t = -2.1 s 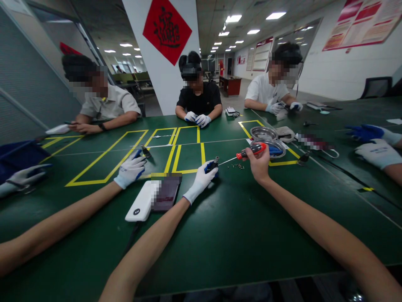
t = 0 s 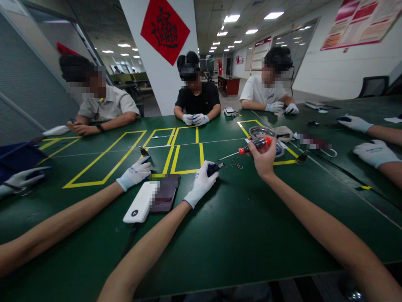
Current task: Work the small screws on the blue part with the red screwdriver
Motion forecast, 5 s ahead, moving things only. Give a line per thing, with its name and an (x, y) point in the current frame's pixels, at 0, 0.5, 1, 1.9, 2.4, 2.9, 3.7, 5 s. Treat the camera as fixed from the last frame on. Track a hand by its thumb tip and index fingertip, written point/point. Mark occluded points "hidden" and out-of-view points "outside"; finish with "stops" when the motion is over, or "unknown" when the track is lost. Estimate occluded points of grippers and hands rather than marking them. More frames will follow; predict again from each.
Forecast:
red and black screwdriver: (249, 148) (246, 153) (243, 154) (234, 166) (229, 169) (229, 169) (229, 168) (259, 165)
small dark part with metal tip: (214, 168) (212, 169) (213, 170) (204, 165) (155, 148) (143, 157) (123, 170) (123, 170)
left hand: (218, 173)/(215, 166) (216, 172)/(215, 165) (218, 173)/(217, 167) (212, 167)/(208, 162) (166, 151)/(161, 148) unknown
right hand: (250, 145)/(260, 137) (247, 149)/(255, 141) (242, 153)/(252, 143) (233, 167)/(240, 162) (231, 170)/(232, 168) (230, 170)/(232, 168) (230, 169)/(231, 166) (265, 165)/(266, 164)

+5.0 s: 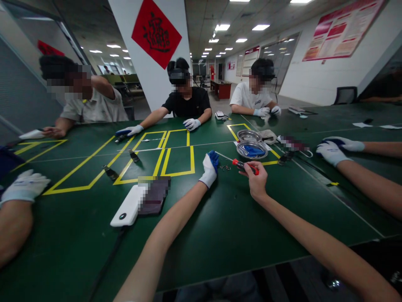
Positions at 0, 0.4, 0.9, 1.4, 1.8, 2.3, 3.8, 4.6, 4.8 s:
red and black screwdriver: (242, 165) (220, 194) (203, 211) stops
small dark part with metal tip: (286, 158) (286, 158) (286, 158) (276, 163) (268, 167) (205, 179) (202, 168) stops
left hand: (207, 153)/(213, 150) (190, 156)/(192, 165) (214, 183)/(217, 170) (211, 179)/(214, 183) (213, 181)/(211, 187) (210, 185)/(209, 174) (208, 173)/(206, 166) stops
right hand: (246, 165)/(247, 164) (222, 196)/(222, 191) (230, 188)/(226, 183) unknown

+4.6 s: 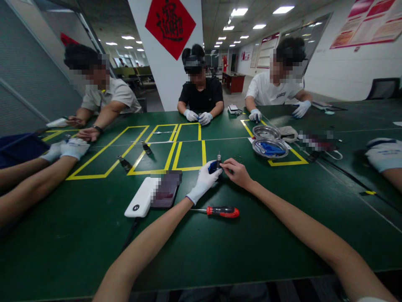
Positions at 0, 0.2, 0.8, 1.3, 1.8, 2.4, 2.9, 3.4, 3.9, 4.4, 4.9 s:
right hand: (224, 169)/(219, 167) (224, 167)/(221, 166) (224, 168)/(222, 168) (240, 154)/(238, 153) (233, 164)/(233, 164) (225, 162)/(225, 163) (223, 164)/(222, 165) (224, 167)/(222, 167) stops

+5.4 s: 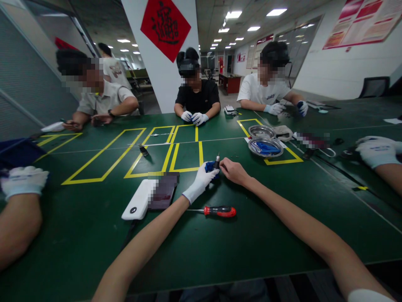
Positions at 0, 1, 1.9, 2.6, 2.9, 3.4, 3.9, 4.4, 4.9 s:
right hand: (221, 168)/(221, 167) (234, 156)/(232, 155) (231, 164)/(231, 164) (227, 167)/(226, 167) (227, 168)/(227, 169) (224, 171)/(224, 171) (221, 164)/(221, 165) (221, 166)/(220, 167) (222, 168)/(218, 168)

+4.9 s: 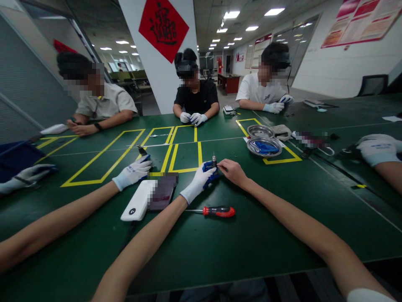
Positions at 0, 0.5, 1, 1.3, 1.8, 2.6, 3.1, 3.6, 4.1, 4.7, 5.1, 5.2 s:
red and black screwdriver: (214, 211) (214, 211) (214, 211) (214, 211) (229, 193) (244, 164) stops
small dark part with metal tip: (214, 164) (215, 164) (212, 164) (211, 165) (208, 167) (205, 167) stops
left hand: (217, 168)/(215, 162) (217, 169)/(216, 163) (216, 167)/(215, 163) (217, 167)/(215, 163) (214, 169)/(209, 164) (210, 171)/(208, 164) (209, 172)/(208, 162) (209, 173)/(208, 163) stops
right hand: (220, 168)/(217, 168) (220, 167)/(218, 167) (220, 170)/(216, 168) (219, 171)/(218, 169) (236, 194)/(234, 185) (248, 166)/(255, 159) stops

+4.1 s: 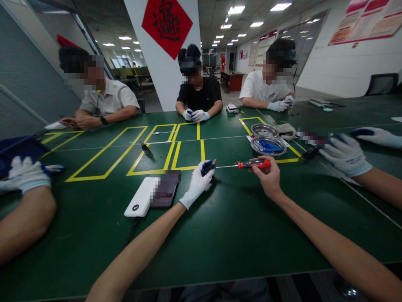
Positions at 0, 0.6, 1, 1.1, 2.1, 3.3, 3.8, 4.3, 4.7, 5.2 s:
small dark part with metal tip: (209, 167) (207, 165) (208, 166) (208, 166) (211, 171) (147, 151) (124, 159) (130, 155) (134, 152) (134, 152)
left hand: (213, 170)/(212, 162) (212, 169)/(210, 164) (213, 169)/(211, 164) (213, 169)/(211, 164) (213, 175)/(213, 167) (170, 152)/(165, 150) (135, 163)/(123, 162) unknown

